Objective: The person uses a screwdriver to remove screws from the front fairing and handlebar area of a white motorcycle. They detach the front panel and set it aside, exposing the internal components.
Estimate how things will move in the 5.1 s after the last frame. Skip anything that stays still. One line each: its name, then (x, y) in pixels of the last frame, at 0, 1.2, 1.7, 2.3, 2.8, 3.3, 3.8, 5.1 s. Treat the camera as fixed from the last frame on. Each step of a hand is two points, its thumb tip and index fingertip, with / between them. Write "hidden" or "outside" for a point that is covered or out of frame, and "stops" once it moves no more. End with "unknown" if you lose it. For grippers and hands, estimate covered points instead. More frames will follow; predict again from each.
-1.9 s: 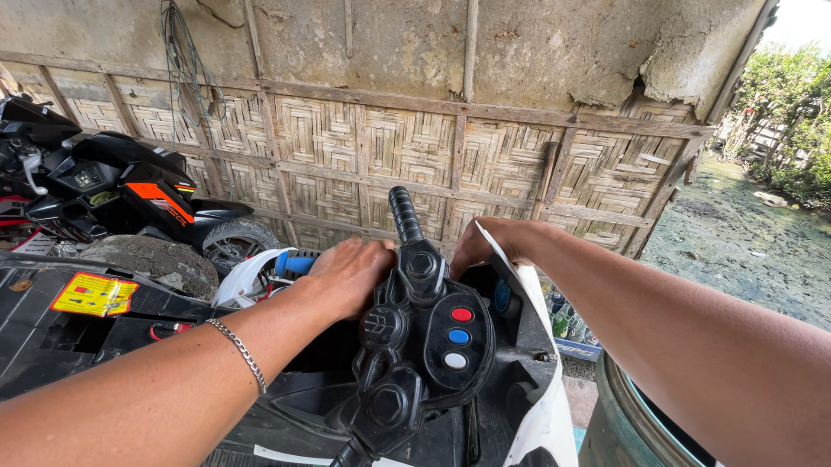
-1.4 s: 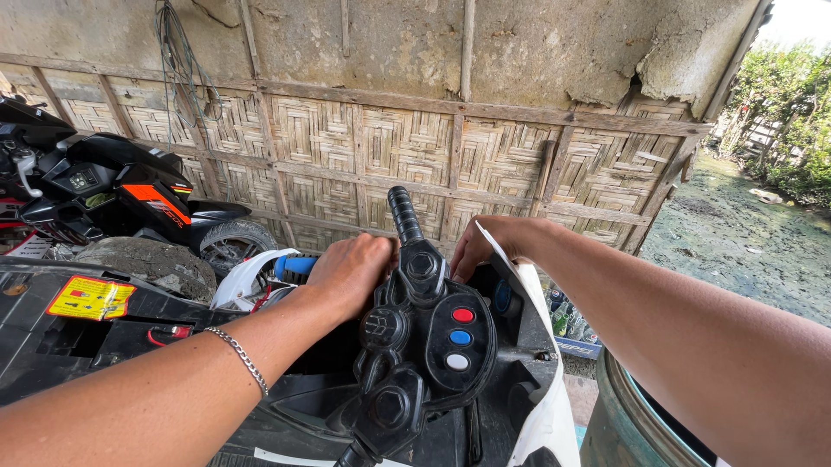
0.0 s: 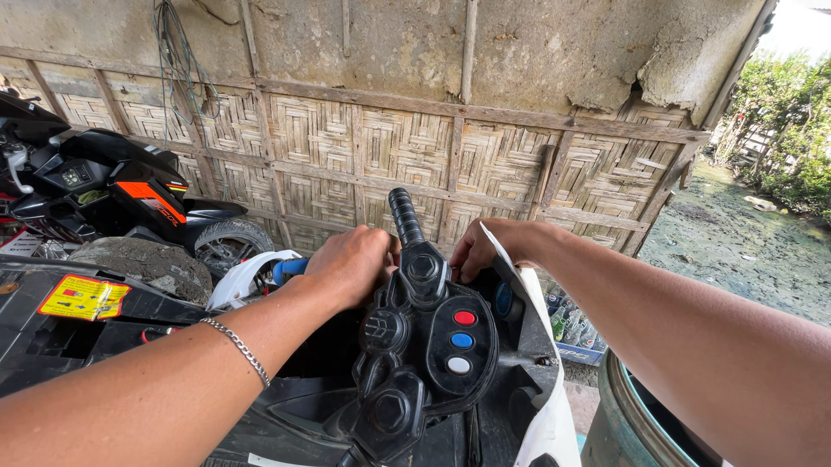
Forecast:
left hand: (391, 274)/(387, 268) (381, 255)/(382, 245) (382, 259)/(384, 249) stops

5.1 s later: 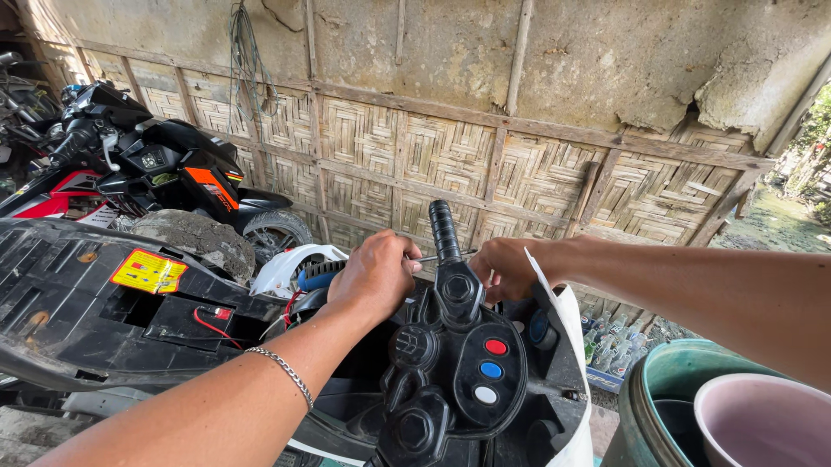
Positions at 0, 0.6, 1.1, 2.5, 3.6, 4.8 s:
blue and black screwdriver: (326, 272) (327, 272) (326, 271) (428, 242) (400, 277) (388, 297)
small metal screw: hidden hidden hidden (498, 221) (465, 225) (481, 419)
left hand: (415, 265)/(415, 259) (417, 265)/(416, 261) (415, 268)/(414, 261) (427, 258)/(414, 268) (413, 301)/(383, 270) (364, 316)/(355, 266)
right hand: (488, 303)/(484, 298) (492, 306)/(486, 303) (472, 290)/(469, 285) (514, 215)/(505, 209) (481, 243)/(467, 241) (485, 424)/(485, 414)

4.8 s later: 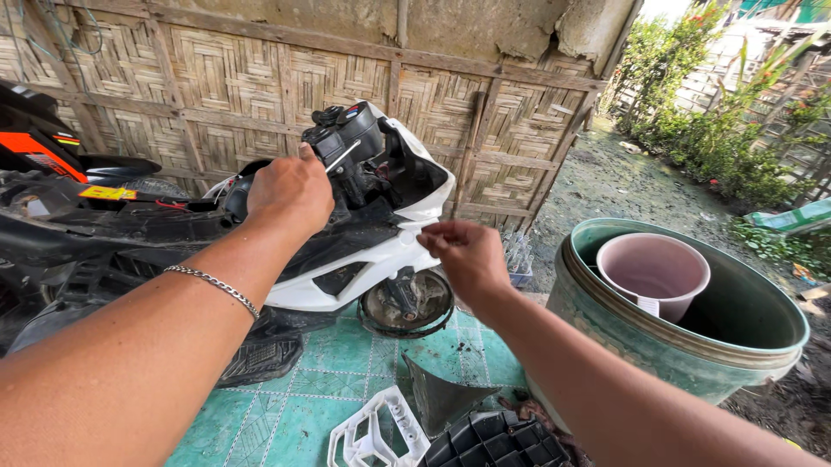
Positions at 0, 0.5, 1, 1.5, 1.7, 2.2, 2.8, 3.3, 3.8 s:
blue and black screwdriver: (331, 167) (319, 167) (228, 219) (321, 262) (324, 240) (349, 219) (351, 246) (311, 445) (375, 445)
white and black toy motorcycle: (221, 240) (221, 240) (221, 240) (272, 244) (283, 273) (301, 257) (264, 246) (240, 273) (240, 273)
small metal screw: (419, 236) (433, 291) (457, 308) (446, 304) (446, 292) hidden hidden hidden hidden
left hand: (314, 183)/(297, 145) (306, 193)/(293, 144) (267, 171)/(270, 144) (354, 194)/(346, 180) (351, 194)/(347, 179) (389, 161)/(384, 170) (393, 169)/(383, 187) (380, 322)/(388, 361) (399, 438)/outside
right hand: (423, 235)/(422, 235) (440, 293)/(439, 291) (463, 313)/(465, 307) (446, 304)/(447, 300) (450, 297)/(447, 292) (443, 286)/(442, 283) (437, 333)/(438, 329) (471, 425)/(467, 412) outside

